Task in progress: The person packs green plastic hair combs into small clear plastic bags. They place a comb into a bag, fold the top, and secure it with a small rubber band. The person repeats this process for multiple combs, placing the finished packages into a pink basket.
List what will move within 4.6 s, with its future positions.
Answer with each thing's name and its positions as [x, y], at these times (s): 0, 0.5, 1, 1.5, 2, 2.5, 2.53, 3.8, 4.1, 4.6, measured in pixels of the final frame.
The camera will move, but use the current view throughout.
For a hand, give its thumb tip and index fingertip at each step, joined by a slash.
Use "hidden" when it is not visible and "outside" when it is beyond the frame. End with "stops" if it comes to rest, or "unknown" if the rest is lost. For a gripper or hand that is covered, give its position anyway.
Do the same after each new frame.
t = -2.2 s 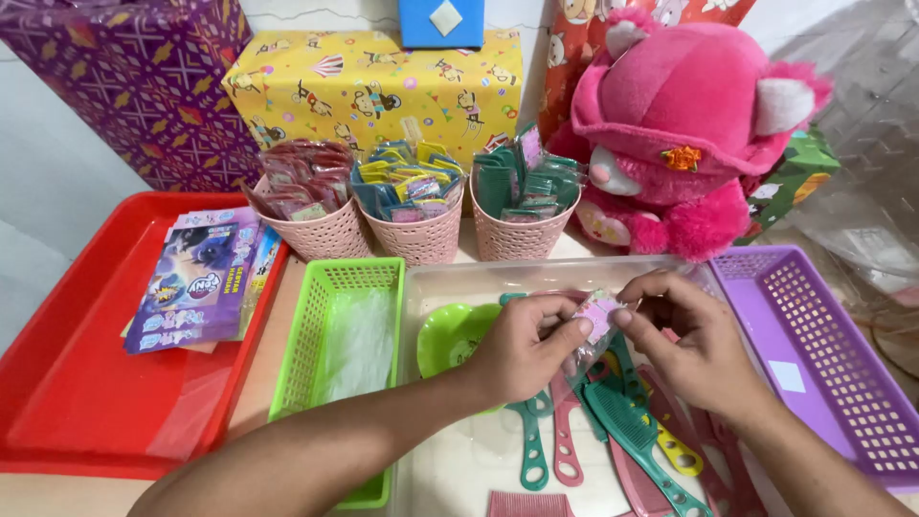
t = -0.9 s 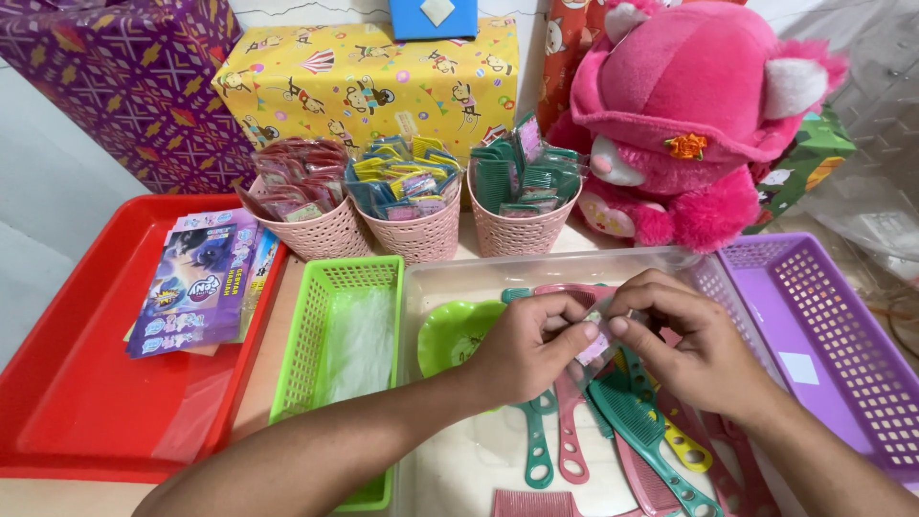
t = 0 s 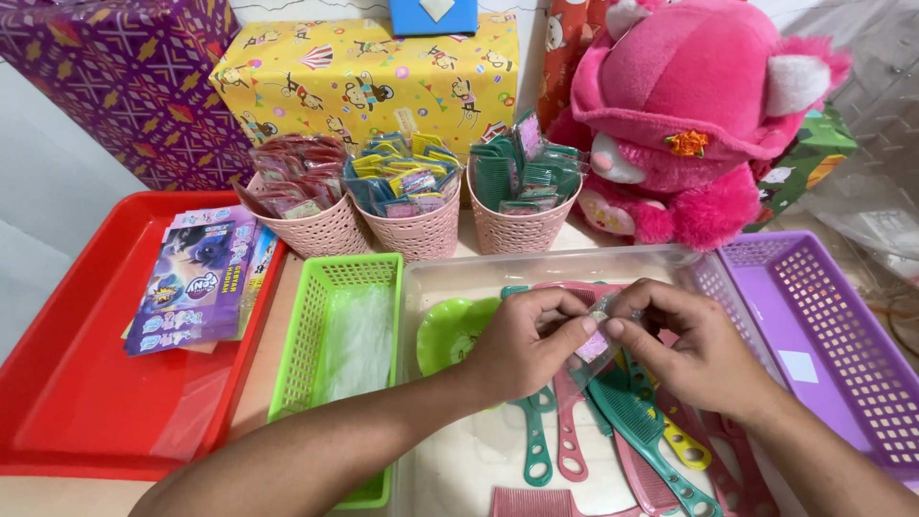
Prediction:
small clear plastic bag with pink label: [595, 342] [597, 337] [594, 338] [590, 346] [576, 315] stops
left hand: [594, 321]/[590, 333] [594, 318]/[588, 330] [593, 319]/[587, 336] [593, 321]/[586, 343] [568, 293]/[564, 311] stops
right hand: [607, 326]/[613, 329] [616, 321]/[629, 271] [608, 323]/[621, 320] [607, 325]/[603, 327] [618, 311]/[611, 306] [601, 333]/[605, 328] [603, 333]/[611, 328] [597, 302]/[593, 278] [621, 330]/[621, 295] [620, 321]/[610, 310]

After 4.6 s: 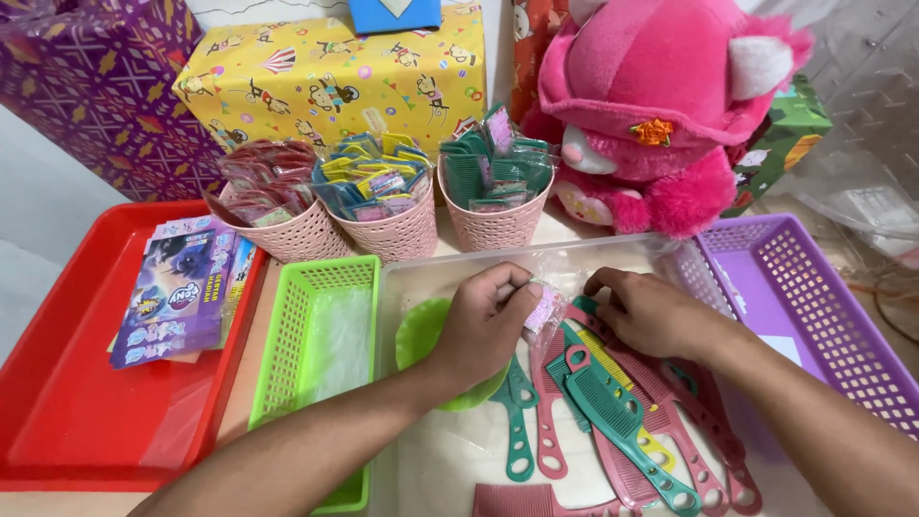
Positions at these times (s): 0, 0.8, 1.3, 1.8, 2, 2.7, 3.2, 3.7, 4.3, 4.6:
small clear plastic bag with pink label: [543, 309] [546, 313] [550, 313] [546, 312] [545, 310] [547, 309] [545, 311] [555, 319] stops
green plastic comb: [589, 307] [596, 312] [607, 269] [619, 264] [616, 287] [597, 288] [593, 295] [607, 294] stops
left hand: [534, 288]/[542, 299] [539, 295]/[545, 303] [542, 299]/[549, 304] [537, 289]/[529, 307] [536, 287]/[530, 304] [539, 285]/[538, 303] [540, 288]/[541, 303] [549, 299]/[549, 313] stops
right hand: [599, 312]/[589, 301] [595, 325]/[599, 293] [596, 283]/[597, 272] [620, 279]/[608, 251] [629, 304]/[604, 280] [632, 321]/[617, 311] [615, 336]/[619, 330] [622, 339]/[622, 327] stops

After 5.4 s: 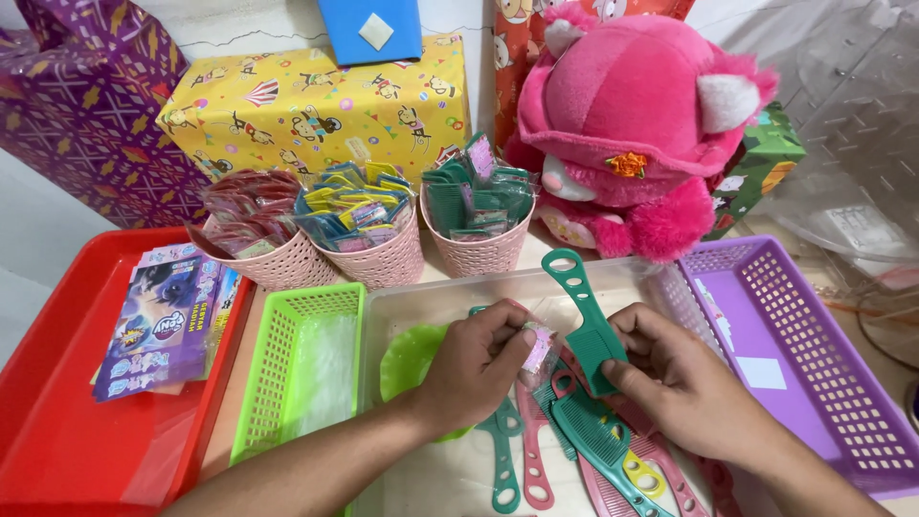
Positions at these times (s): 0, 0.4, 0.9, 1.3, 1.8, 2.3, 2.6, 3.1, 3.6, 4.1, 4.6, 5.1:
small clear plastic bag with pink label: [538, 350] [541, 351] [534, 344] [536, 346] [543, 351] [550, 353] [541, 343] [547, 344] [560, 358] [555, 348] stops
green plastic comb: [590, 322] [593, 319] [600, 340] [606, 346] [597, 361] [611, 370] [609, 355] [632, 327] [658, 329] [621, 319] [624, 331] [614, 331]
left hand: [533, 334]/[533, 345] [533, 335]/[537, 343] [526, 325]/[531, 329] [529, 328]/[536, 333] [541, 327]/[547, 335] [550, 319]/[547, 335] [531, 300]/[531, 324] [536, 310]/[536, 329] [555, 336]/[542, 347] stops
right hand: [604, 368]/[604, 358] [613, 368]/[597, 307] [609, 357]/[590, 335] [607, 342]/[608, 352] [600, 347]/[597, 371] [609, 342]/[595, 327] [643, 336]/[603, 324] [623, 335]/[605, 330] [625, 332]/[619, 337] [617, 344]/[604, 335] [619, 346]/[652, 360] [592, 369]/[648, 360]

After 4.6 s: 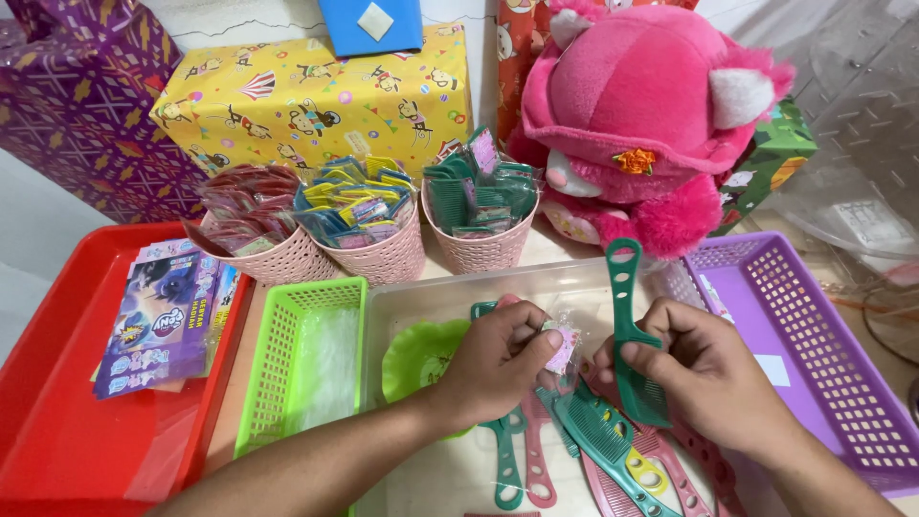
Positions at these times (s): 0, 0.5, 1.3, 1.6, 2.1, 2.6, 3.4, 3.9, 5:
green plastic comb: [630, 333] [620, 333] [600, 336] [599, 335] [598, 331] [599, 329] [590, 336] [589, 331] [592, 329]
right hand: [625, 349]/[659, 364] [597, 371]/[655, 363] [592, 376]/[631, 365] [594, 373]/[619, 362] [597, 367]/[619, 368] [595, 373]/[609, 375] [593, 383]/[600, 349] [597, 376]/[601, 346] [607, 363]/[604, 342]

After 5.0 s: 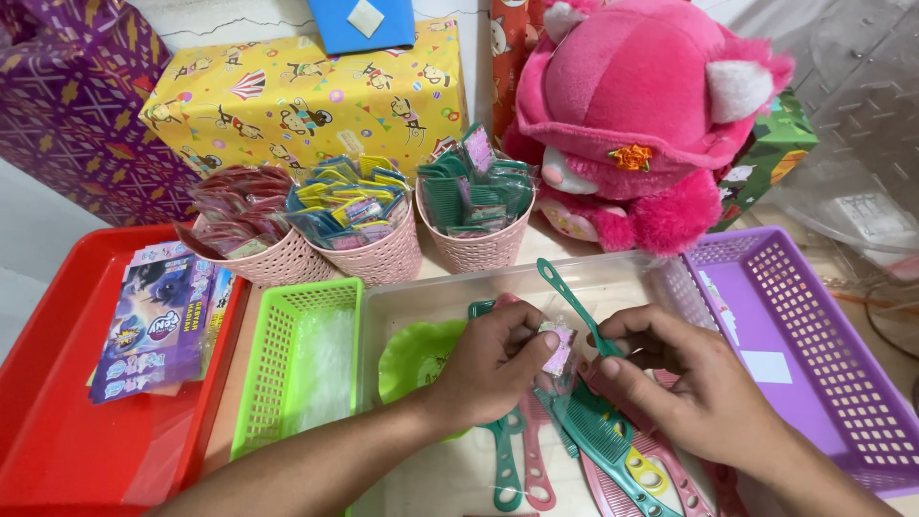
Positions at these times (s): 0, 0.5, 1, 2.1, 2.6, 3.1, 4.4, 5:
green plastic comb: [592, 329] [593, 322] [599, 334] [611, 335] [604, 330] [595, 331] [600, 336] [600, 341]
right hand: [607, 363]/[604, 342] [612, 358]/[605, 336] [634, 330]/[624, 334] [655, 320]/[632, 311] [641, 326]/[637, 316] [633, 328]/[636, 325] [641, 326]/[637, 328] [600, 374]/[627, 323]

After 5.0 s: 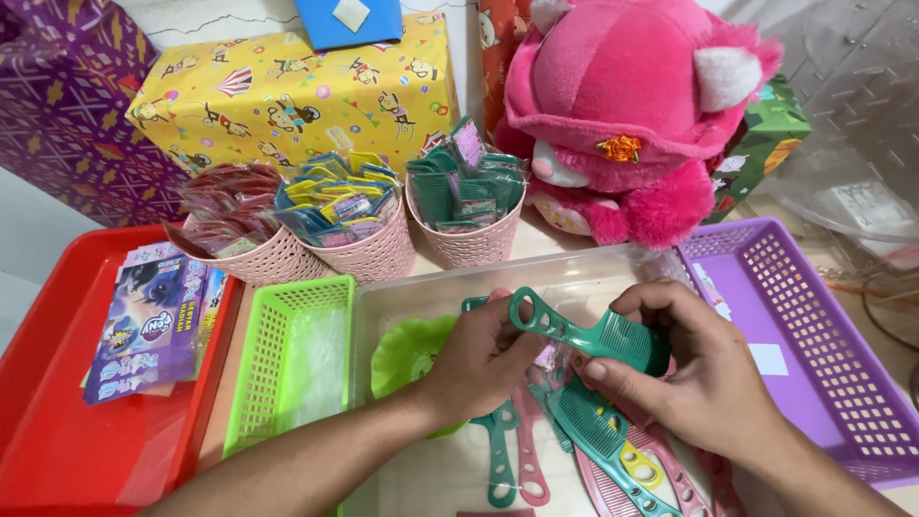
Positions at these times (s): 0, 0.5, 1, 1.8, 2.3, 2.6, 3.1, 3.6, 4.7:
green plastic comb: [590, 335] [590, 340] [589, 344] [587, 335] [626, 299] [620, 312] [631, 299] [616, 294] [616, 294]
right hand: [590, 368]/[617, 316] [592, 370]/[618, 322] [592, 375]/[622, 331] [586, 369]/[591, 316] [648, 316]/[604, 336] [643, 329]/[614, 361] [652, 316]/[614, 332] [630, 317]/[622, 312] [608, 331]/[602, 304]

